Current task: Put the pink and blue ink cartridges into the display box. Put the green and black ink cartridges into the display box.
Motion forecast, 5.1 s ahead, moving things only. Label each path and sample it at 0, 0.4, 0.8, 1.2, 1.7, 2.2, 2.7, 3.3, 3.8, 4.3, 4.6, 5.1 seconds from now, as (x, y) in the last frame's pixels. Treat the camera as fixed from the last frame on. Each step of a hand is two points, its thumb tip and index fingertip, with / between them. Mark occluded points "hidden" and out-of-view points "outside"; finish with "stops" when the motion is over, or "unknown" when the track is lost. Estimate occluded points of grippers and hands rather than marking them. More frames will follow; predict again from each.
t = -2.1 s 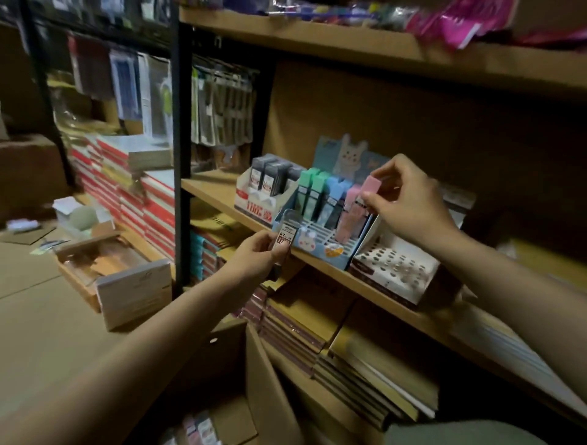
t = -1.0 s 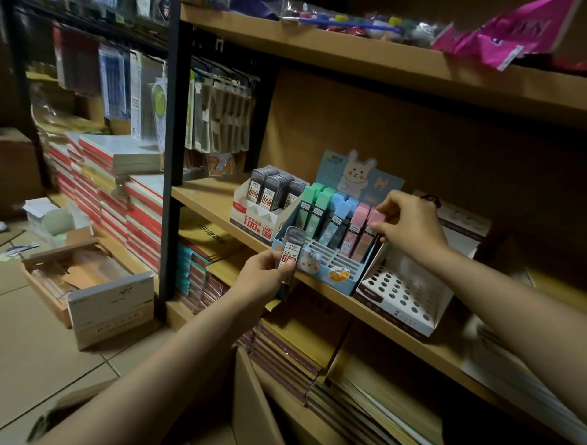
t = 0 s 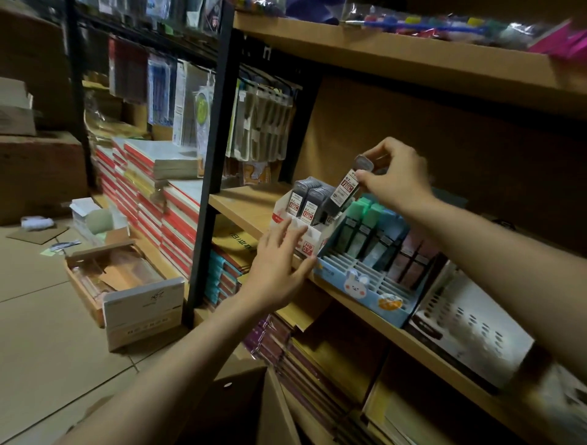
black cartridge case with white label: (346, 189) (331, 213) (333, 216) (335, 210) stops
black cartridge case with white label: hidden hidden hidden outside outside outside outside outside outside outside (214, 430) (283, 318)
green cartridge case: hidden hidden hidden outside outside outside outside outside outside outside (231, 420) (303, 319)
black cartridge case with white label: hidden hidden hidden outside outside outside outside outside outside outside (254, 411) (355, 316)
left hand: (316, 253)/(307, 220) (315, 254)/(309, 224) (316, 264)/(311, 230) (225, 406)/(221, 377) outside outside outside outside outside outside outside/(234, 429) (297, 339)/(304, 328)
right hand: (356, 170)/(363, 160) (334, 196)/(336, 190) (344, 192)/(345, 186) (262, 397)/(255, 386) outside outside outside outside outside outside/(220, 438) (256, 391)/(261, 373) (364, 294)/(375, 279)

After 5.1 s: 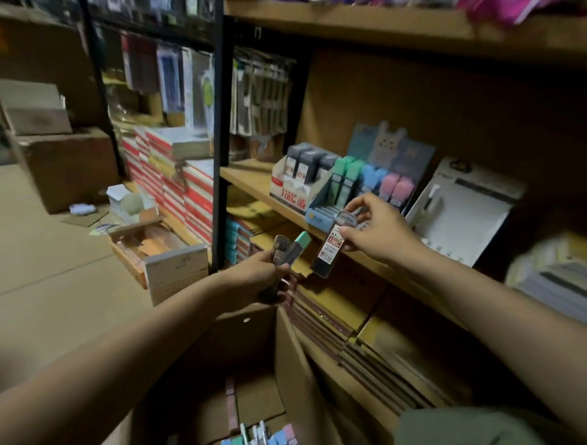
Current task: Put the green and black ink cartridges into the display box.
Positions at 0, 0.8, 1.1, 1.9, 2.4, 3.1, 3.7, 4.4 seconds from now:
black cartridge case with white label: (280, 254) (258, 190) (263, 193) (296, 193) (289, 202) (292, 207) (295, 203) (314, 173)
green cartridge case: (293, 251) (266, 177) (272, 181) (318, 180) (356, 174) (342, 186) hidden hidden
black cartridge case with white label: (332, 245) (322, 160) (318, 173) (313, 169) (313, 169) (313, 169) hidden hidden
left hand: (289, 266)/(295, 258) (268, 192)/(275, 190) (274, 196)/(280, 193) (305, 192)/(311, 192) (291, 199)/(298, 196) (292, 203)/(300, 200) (295, 197)/(297, 191) (313, 217)/(307, 187)
right hand: (338, 228)/(344, 214) (328, 143)/(336, 138) (319, 159)/(325, 151) (316, 172)/(316, 183) (362, 161)/(363, 143) (337, 171)/(337, 158) (289, 186)/(288, 171) (312, 152)/(312, 146)

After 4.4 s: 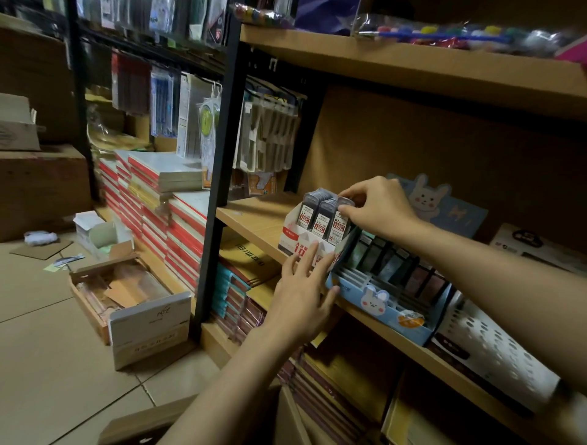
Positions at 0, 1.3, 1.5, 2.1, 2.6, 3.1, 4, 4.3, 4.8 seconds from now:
black cartridge case with white label: hidden outside outside outside outside outside outside outside (304, 338)
green cartridge case: hidden outside outside outside outside outside outside outside (333, 349)
green cartridge case: hidden outside outside outside outside outside outside outside (403, 341)
left hand: (340, 284)/(332, 244) outside outside outside outside outside outside outside (323, 361)/(320, 332)
right hand: (340, 203)/(338, 195) outside outside outside outside outside outside outside/(255, 436) (404, 320)/(424, 294)

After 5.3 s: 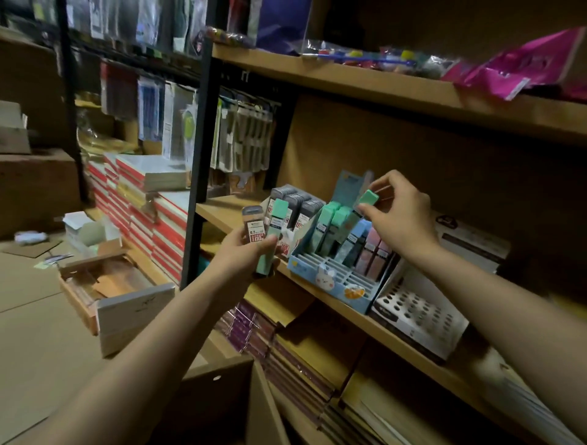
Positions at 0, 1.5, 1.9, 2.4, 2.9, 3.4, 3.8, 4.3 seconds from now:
black cartridge case with white label: (255, 228) (266, 239) (276, 254) (264, 249) (280, 250) (284, 241) (308, 194) (308, 207)
green cartridge case: (272, 235) (281, 241) (344, 226) (326, 232) (318, 228) hidden hidden hidden
left hand: (277, 241)/(274, 227) (281, 243)/(282, 232) (282, 259)/(286, 241) (265, 252)/(266, 239) (280, 255)/(279, 247) (279, 243)/(280, 228) (298, 247)/(289, 216) (290, 262)/(287, 220)
right hand: (358, 203)/(369, 191) (287, 217)/(290, 207) (353, 211)/(360, 197) (317, 214)/(321, 204) (315, 221)/(322, 214) (277, 215)/(274, 195) (309, 173)/(309, 163) (305, 186)/(306, 176)

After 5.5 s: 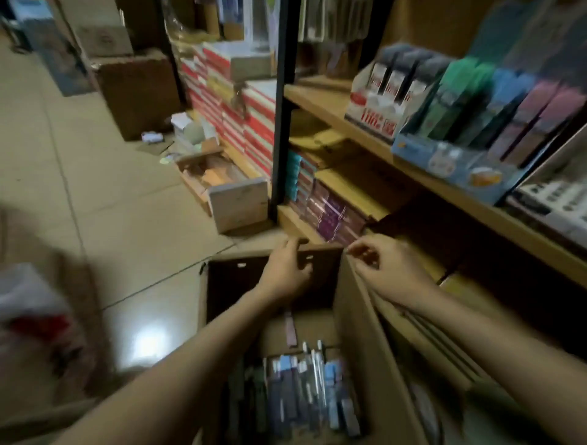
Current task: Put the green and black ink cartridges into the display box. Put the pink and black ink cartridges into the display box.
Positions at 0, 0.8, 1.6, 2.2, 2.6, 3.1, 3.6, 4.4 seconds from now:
black cartridge case with white label: hidden hidden (331, 391) (308, 386) (279, 365) (278, 358) (315, 265) (425, 128)
pink cartridge case: hidden (328, 343) (328, 343) (328, 343) (318, 340) (316, 336) (349, 289) outside
left hand: (312, 265)/(305, 237) (280, 394)/(252, 365) (298, 413)/(270, 375) (299, 372)/(294, 361) (279, 354)/(287, 355) (285, 358)/(275, 338) (319, 276)/(317, 251) (429, 129)/(438, 127)
right hand: (354, 259)/(344, 250) (308, 393)/(322, 354) (339, 397)/(338, 364) (310, 376)/(308, 371) (320, 353)/(319, 336) (325, 352)/(319, 327) (337, 278)/(338, 250) outside

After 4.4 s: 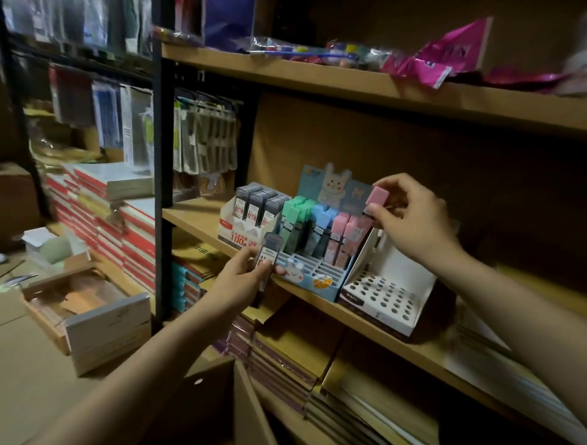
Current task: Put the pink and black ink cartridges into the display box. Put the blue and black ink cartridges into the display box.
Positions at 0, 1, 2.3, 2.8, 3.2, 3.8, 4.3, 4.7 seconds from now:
black cartridge case with white label: (267, 258) (266, 251) (262, 203) (238, 191) (235, 204) (226, 207) hidden hidden
pink cartridge case: (370, 213) (331, 243) (316, 245) (316, 245) (316, 245) (316, 245) hidden hidden
left hand: (271, 257)/(278, 254) (271, 259)/(275, 251) (249, 250)/(239, 219) (243, 236)/(236, 208) (244, 240)/(238, 211) (223, 274)/(227, 265) outside outside
right hand: (368, 205)/(372, 188) (333, 227)/(335, 220) (263, 186)/(263, 175) (242, 176)/(244, 163) (233, 192)/(235, 179) (235, 275)/(236, 275) outside outside

